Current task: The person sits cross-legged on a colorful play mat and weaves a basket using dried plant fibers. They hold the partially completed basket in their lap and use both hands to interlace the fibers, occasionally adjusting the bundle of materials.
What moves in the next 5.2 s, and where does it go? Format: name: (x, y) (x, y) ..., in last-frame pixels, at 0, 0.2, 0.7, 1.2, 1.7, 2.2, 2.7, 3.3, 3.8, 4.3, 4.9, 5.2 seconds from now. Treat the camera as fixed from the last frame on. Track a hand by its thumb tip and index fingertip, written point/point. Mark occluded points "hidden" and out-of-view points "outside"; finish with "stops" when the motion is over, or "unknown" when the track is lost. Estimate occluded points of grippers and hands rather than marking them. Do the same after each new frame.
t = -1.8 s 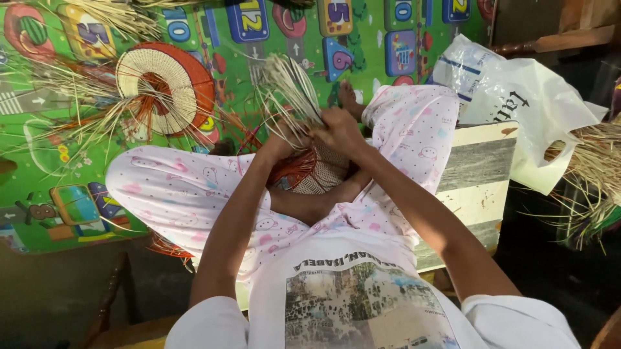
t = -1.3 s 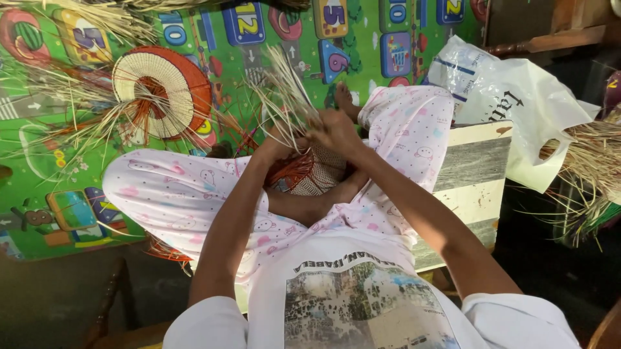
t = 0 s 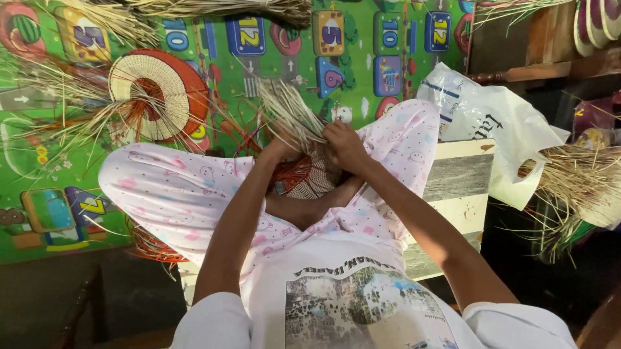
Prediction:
left hand: (299, 148)/(298, 147) (314, 146)/(313, 134) (316, 138)/(313, 130) (323, 138)/(320, 133) (322, 142)/(321, 137) (322, 146)/(322, 140) (323, 144)/(323, 139) (325, 146)/(324, 140) (323, 139)/(320, 138) (331, 134)/(327, 134) (332, 139)/(331, 136) (337, 141)/(323, 128)
right hand: (324, 145)/(325, 143) (316, 131)/(324, 129) (313, 125)/(323, 125) (314, 123)/(323, 124) (309, 126)/(316, 124) (322, 130)/(327, 128) (324, 130)/(332, 128) (322, 125)/(328, 124) (330, 129)/(334, 130) (335, 135)/(338, 134) (333, 135)/(338, 130) (329, 125)/(331, 120)

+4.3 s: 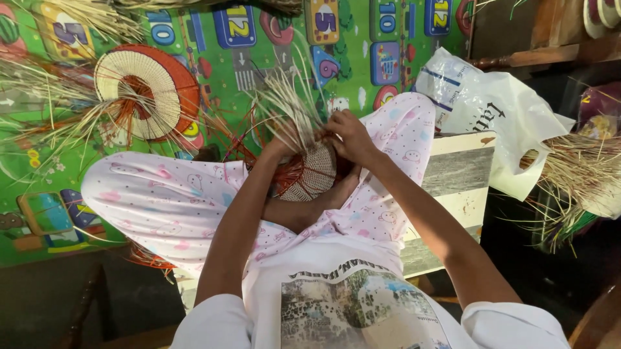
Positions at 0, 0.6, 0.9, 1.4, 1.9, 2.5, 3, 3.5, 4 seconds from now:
bunch of pale weaving fibers: (292, 111) (292, 110) (290, 107) (292, 106) (295, 107) (300, 104) (283, 92) (283, 110) (284, 109)
left hand: (323, 136)/(320, 135) (324, 140)/(324, 136) (330, 140)/(316, 126) (330, 138)/(324, 132) (335, 132)/(327, 110) (323, 123)/(311, 125) (261, 96)/(256, 100) (215, 49)/(226, 57) (205, 33)/(203, 31)
right hand: (327, 135)/(330, 134) (326, 136)/(330, 131) (321, 125)/(323, 120) (320, 117)/(322, 114) (317, 115)/(320, 114) (320, 102)/(319, 102) (318, 146)/(319, 130) (364, 177)/(362, 171) (383, 181)/(372, 180)

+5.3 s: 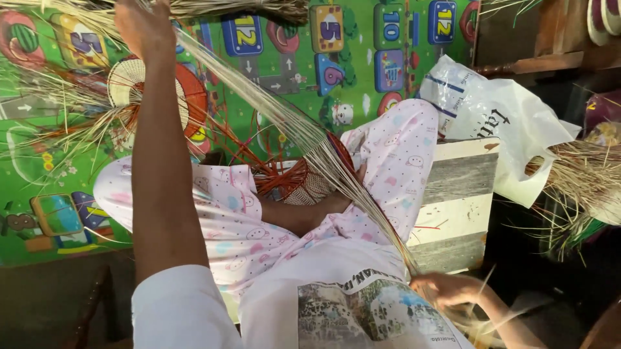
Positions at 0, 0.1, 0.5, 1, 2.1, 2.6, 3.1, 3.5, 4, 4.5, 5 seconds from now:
bunch of pale weaving fibers: (296, 128) (302, 130) (321, 159) (320, 160) (322, 168) (320, 158) (320, 160) (320, 165) (324, 157) (316, 154) (313, 147)
left hand: (165, 2)/outside (219, 34)/(170, 1) (325, 129)/(323, 130) (316, 129)/(320, 123) (317, 127)/(315, 130) (324, 120)/(321, 121) (314, 127)/(308, 121) (319, 134)/(305, 129) (330, 100)/(322, 126) (282, 174)/(282, 180) (274, 178)/(273, 184)
right hand: (436, 302)/(409, 286) (449, 313)/(431, 309) (374, 155)/(365, 155) (347, 107)/(345, 112) (323, 121)/(324, 130) (344, 84)/(339, 90) (322, 122)/(323, 130) (329, 76)/(321, 85) (353, 46)/(352, 58) (316, 130)/(317, 131) (292, 190)/(282, 180)

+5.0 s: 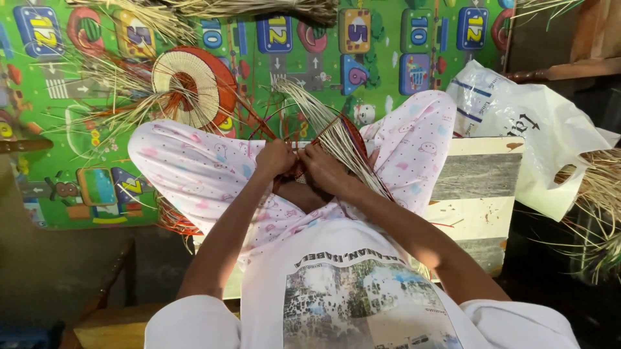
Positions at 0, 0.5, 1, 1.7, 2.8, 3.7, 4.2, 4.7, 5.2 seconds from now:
bunch of pale weaving fibers: (332, 134) (332, 134) (332, 134) (324, 121) (295, 102) (297, 86) (296, 98) (298, 103) (306, 98)
left hand: (291, 156)/(290, 161) (196, 129)/(194, 127) (231, 242)/(231, 230) (312, 133)/(309, 136) (320, 121)/(314, 129) (322, 135)/(317, 128) (323, 136)/(318, 121) (324, 133)/(322, 123) (323, 131)/(319, 123)
right hand: (307, 167)/(298, 156) (310, 170)/(302, 162) (309, 163)/(297, 152) (339, 130)/(330, 116) (314, 139)/(326, 132) (309, 119)/(324, 116) (309, 117)/(317, 112) (322, 124)/(323, 116) (323, 117)/(329, 114)

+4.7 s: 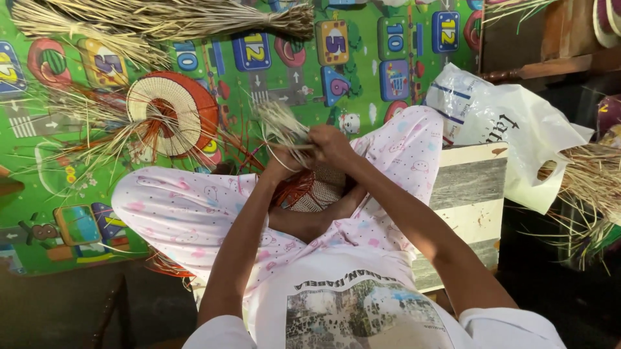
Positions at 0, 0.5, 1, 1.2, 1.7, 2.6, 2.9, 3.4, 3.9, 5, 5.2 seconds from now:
bunch of pale weaving fibers: (284, 128) (292, 123) (287, 122) (286, 114) (289, 122) (289, 121) (289, 125) (290, 122) (287, 116) (293, 126) (295, 122)
left hand: (315, 161)/(311, 149) (313, 159)/(308, 150) (315, 157)/(311, 157) (313, 155)/(310, 155) (317, 154)/(315, 152) (322, 159)/(314, 149) (324, 141)/(312, 138) (321, 144)/(311, 141) (326, 150)/(317, 144) (326, 157)/(318, 150) (317, 146)/(328, 144)
right hand: (312, 149)/(312, 141) (312, 146)/(318, 142) (304, 144)/(311, 138) (308, 147)/(314, 143) (316, 146)/(321, 144) (321, 139)/(323, 140) (319, 151)/(324, 149) (317, 152)/(321, 148) (311, 136)/(318, 132) (321, 149)/(322, 147) (324, 141)/(327, 141)

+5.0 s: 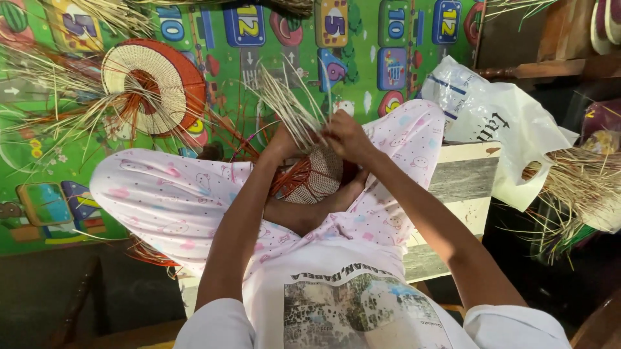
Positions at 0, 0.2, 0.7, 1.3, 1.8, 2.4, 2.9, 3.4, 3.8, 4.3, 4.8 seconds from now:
left hand: (324, 145)/(315, 137) (317, 134)/(327, 132) (307, 117)/(321, 118) (305, 117)/(319, 123) (312, 122)/(318, 127) (322, 132)/(317, 131) (329, 133)/(320, 129) (328, 133)/(319, 123) (320, 130)/(311, 127) (308, 114)/(300, 120) (241, 76)/(242, 83)
right hand: (322, 137)/(323, 135) (325, 129)/(328, 130) (331, 128)/(327, 127) (315, 108)/(314, 111) (319, 123)/(325, 121) (318, 122)/(321, 114) (315, 118)/(317, 116) (322, 115)/(321, 116) (325, 131)/(324, 123) (319, 108)/(317, 91) (345, 163)/(356, 159)

